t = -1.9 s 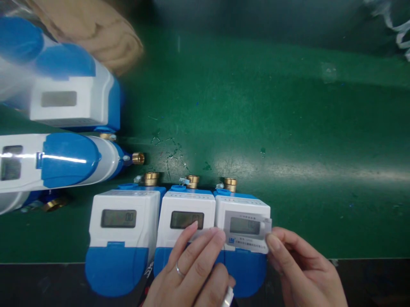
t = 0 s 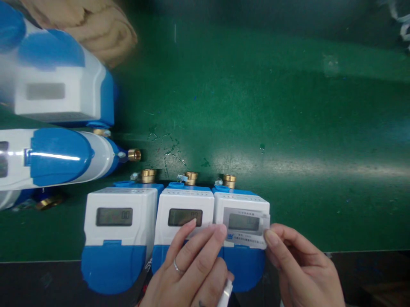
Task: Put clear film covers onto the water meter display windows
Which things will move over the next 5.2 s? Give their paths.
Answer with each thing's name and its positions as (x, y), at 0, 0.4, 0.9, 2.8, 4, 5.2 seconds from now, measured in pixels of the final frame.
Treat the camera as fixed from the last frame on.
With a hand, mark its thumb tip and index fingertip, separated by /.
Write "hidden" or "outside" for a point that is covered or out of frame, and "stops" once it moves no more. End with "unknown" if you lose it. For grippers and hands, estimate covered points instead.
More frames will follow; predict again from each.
stack of film covers on white backing: (225, 293) (227, 289) (234, 286) outside hidden hidden
left hand: (223, 270)/(224, 267) (227, 267)/(229, 261) (232, 265)/(233, 261) outside unknown
right hand: (265, 234)/(264, 235) (266, 235)/(264, 236) (270, 228)/(269, 238) outside unknown

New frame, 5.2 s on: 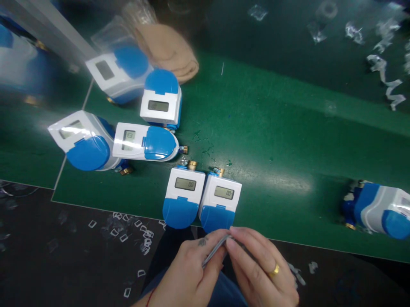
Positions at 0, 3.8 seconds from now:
stack of film covers on white backing: (217, 248) (209, 221)
left hand: (229, 244)/(244, 233) (210, 210)/(212, 202)
right hand: (234, 250)/(227, 240) (238, 200)/(236, 208)

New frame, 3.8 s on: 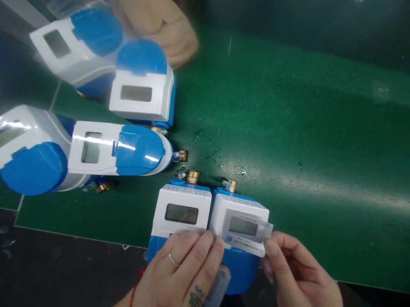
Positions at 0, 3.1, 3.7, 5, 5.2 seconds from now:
blue and white water meter: (238, 239) (238, 239) (238, 239) (366, 166) (368, 165)
blue and white water meter: (179, 226) (179, 226) (179, 226) (244, 230) (257, 230)
clear film cover with printed border: (245, 232) (243, 229) (243, 226) outside outside
stack of film covers on white backing: (218, 287) (220, 281) (220, 282) (216, 232) (215, 225)
left hand: (220, 262)/(222, 243) (221, 263)/(218, 257) (222, 262)/(219, 254) unknown

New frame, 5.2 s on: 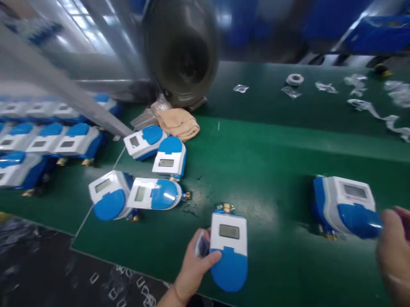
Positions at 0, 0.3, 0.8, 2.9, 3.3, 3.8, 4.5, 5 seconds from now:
blue and white water meter: (229, 248) (231, 241) (241, 249) (246, 257) stops
blue and white water meter: (156, 194) (156, 194) (173, 235) (209, 252) stops
blue and white water meter: (111, 195) (111, 195) (111, 195) (111, 195) (171, 240) (172, 247) stops
stack of film covers on white backing: (202, 244) (153, 232) (149, 239) (138, 237) (142, 255) (168, 273) outside outside
left hand: (219, 254)/(207, 246) (163, 210)/(165, 215) (168, 232)/(161, 229) (152, 230)/(154, 231) (156, 251)/(157, 236) unknown
right hand: (353, 207)/(356, 194) (233, 233)/(240, 226) (246, 240)/(246, 228) unknown

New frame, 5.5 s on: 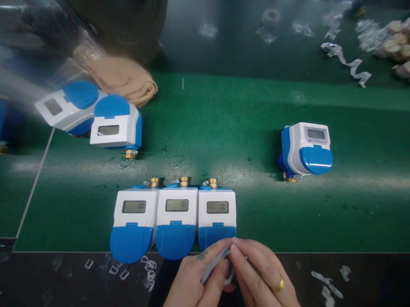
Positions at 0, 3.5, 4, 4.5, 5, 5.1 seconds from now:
stack of film covers on white backing: (217, 264) (205, 250) stops
left hand: (229, 261)/(243, 242) (204, 234)/(205, 238) stops

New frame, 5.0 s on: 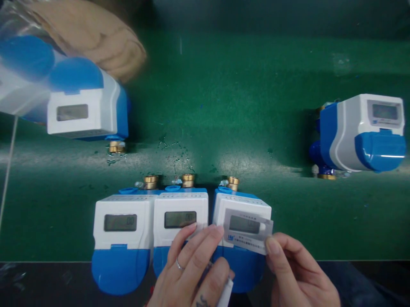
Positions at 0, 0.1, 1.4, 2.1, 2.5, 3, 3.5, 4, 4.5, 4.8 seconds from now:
blue and white water meter: (242, 239) (242, 239) (242, 239) (242, 239) (240, 240) (303, 139) (312, 138) stops
clear film cover with printed border: (247, 231) (247, 231) (243, 229) (242, 226) (243, 225) (317, 116) (330, 116) stops
stack of film covers on white backing: (224, 291) (224, 291) (227, 287) (223, 293) (224, 300) outside outside outside outside outside
left hand: (223, 265)/(224, 269) (223, 266)/(224, 269) (226, 266)/(229, 263) (226, 267)/(228, 260) (225, 272)/(230, 269) unknown
right hand: (267, 244)/(266, 243) (267, 244)/(267, 243) (264, 238)/(264, 247) (291, 232)/(280, 217) (253, 228)/(248, 203) (327, 115)/(310, 128) (254, 287)/(252, 244) (202, 298)/(172, 285) outside outside

